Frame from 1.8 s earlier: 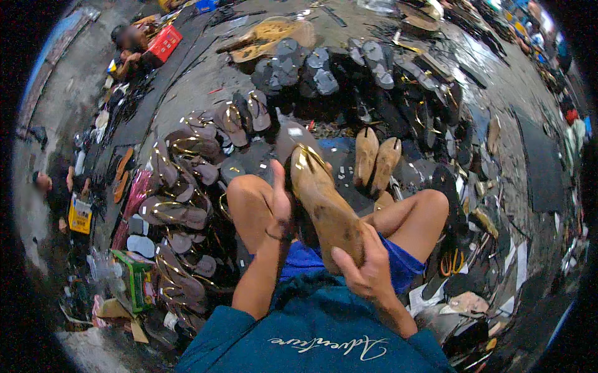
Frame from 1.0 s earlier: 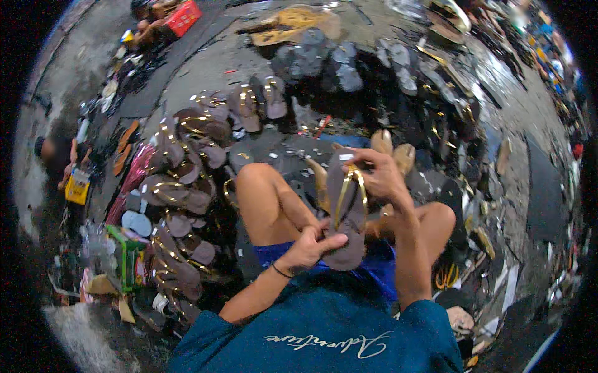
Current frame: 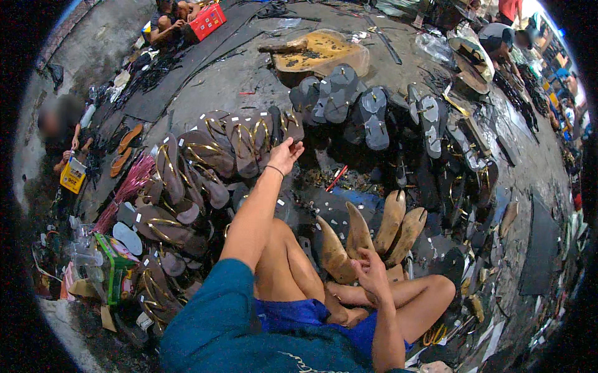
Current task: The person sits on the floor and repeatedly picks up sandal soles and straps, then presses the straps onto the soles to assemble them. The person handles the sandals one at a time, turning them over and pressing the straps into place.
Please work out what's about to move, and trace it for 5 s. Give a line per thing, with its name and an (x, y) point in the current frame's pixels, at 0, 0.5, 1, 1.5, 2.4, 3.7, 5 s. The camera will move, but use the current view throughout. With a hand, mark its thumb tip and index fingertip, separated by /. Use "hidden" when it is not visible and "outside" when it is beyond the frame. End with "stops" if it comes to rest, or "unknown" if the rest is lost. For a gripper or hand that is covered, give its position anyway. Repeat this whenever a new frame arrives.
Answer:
brown sandal with gold straps: (292, 128) (369, 284) (326, 357) (315, 356) (319, 313) (291, 301) (298, 311)
wooden shoe last: (391, 221) (391, 221) (391, 221) (391, 221) (391, 221) (306, 295) (298, 303)
left hand: (291, 141)/(293, 142) (312, 309)/(315, 296) (313, 365)/(335, 344) (309, 365)/(317, 353) (321, 316)/(333, 295) (274, 276)/(318, 271) (268, 314)/(301, 291)
right hand: (353, 260)/(361, 249) (403, 290)/(402, 271) (351, 363)/(348, 351) (339, 369)/(331, 358) (347, 252)/(356, 237) (308, 331)/(328, 310) (327, 351)/(334, 328)

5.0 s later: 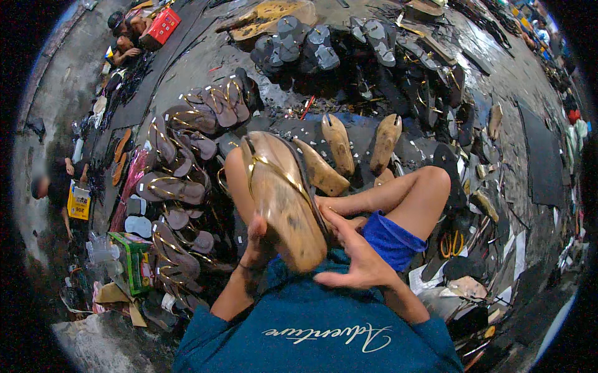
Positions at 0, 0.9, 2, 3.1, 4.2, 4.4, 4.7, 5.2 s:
brown sandal with gold straps: (280, 200) (303, 223) (364, 233) (382, 230) (402, 220) (357, 183) (335, 205) (336, 209)
wooden shoe last: (285, 203) (293, 231) (380, 247) (394, 248) (403, 258) (362, 210) (344, 220) (347, 220)
left hand: (255, 214)/(290, 200) (262, 270)/(286, 247) (339, 249)/(331, 261) (339, 237)/(329, 236) (334, 251)/(341, 249) (313, 232)/(317, 208) (313, 240)/(307, 218) (307, 238)/(309, 223)
right hand: (323, 246)/(323, 219) (332, 253)/(317, 255) (417, 263)/(374, 229) (423, 270)/(391, 232) (409, 266)/(387, 225) (355, 235)/(364, 196) (315, 239)/(339, 209) (321, 237)/(345, 207)

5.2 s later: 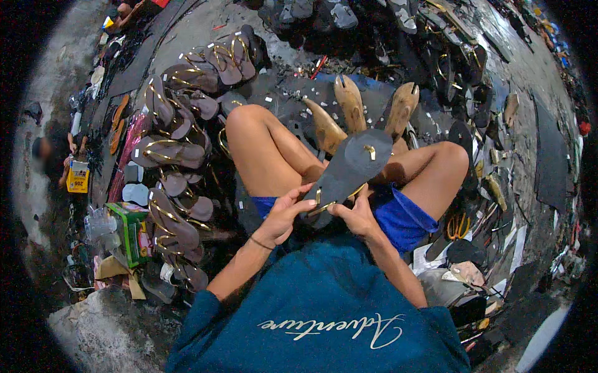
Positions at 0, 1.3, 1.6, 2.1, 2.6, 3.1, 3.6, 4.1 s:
brown sandal with gold straps: (348, 175) (347, 139) (361, 133) (186, 74) stops
wooden shoe last: (360, 189) (374, 56) stops
brown sandal with gold straps: hidden hidden hidden (355, 50) (302, 51) (323, 199) (308, 165) (306, 169)
left hand: (313, 206)/(316, 189) (334, 103)/(362, 110) (349, 154)/(352, 144) (204, 80)/(192, 82) (303, 71)/(274, 50) (321, 217)/(330, 191) (312, 172)/(302, 151) (311, 168)/(319, 150)
right hand: (329, 205)/(354, 174) (374, 106)/(378, 88) (359, 97)/(364, 81) (340, 63)/(355, 54) (328, 113)/(336, 102) (362, 219)/(340, 188) (334, 194)/(340, 149) (351, 116)/(360, 108)

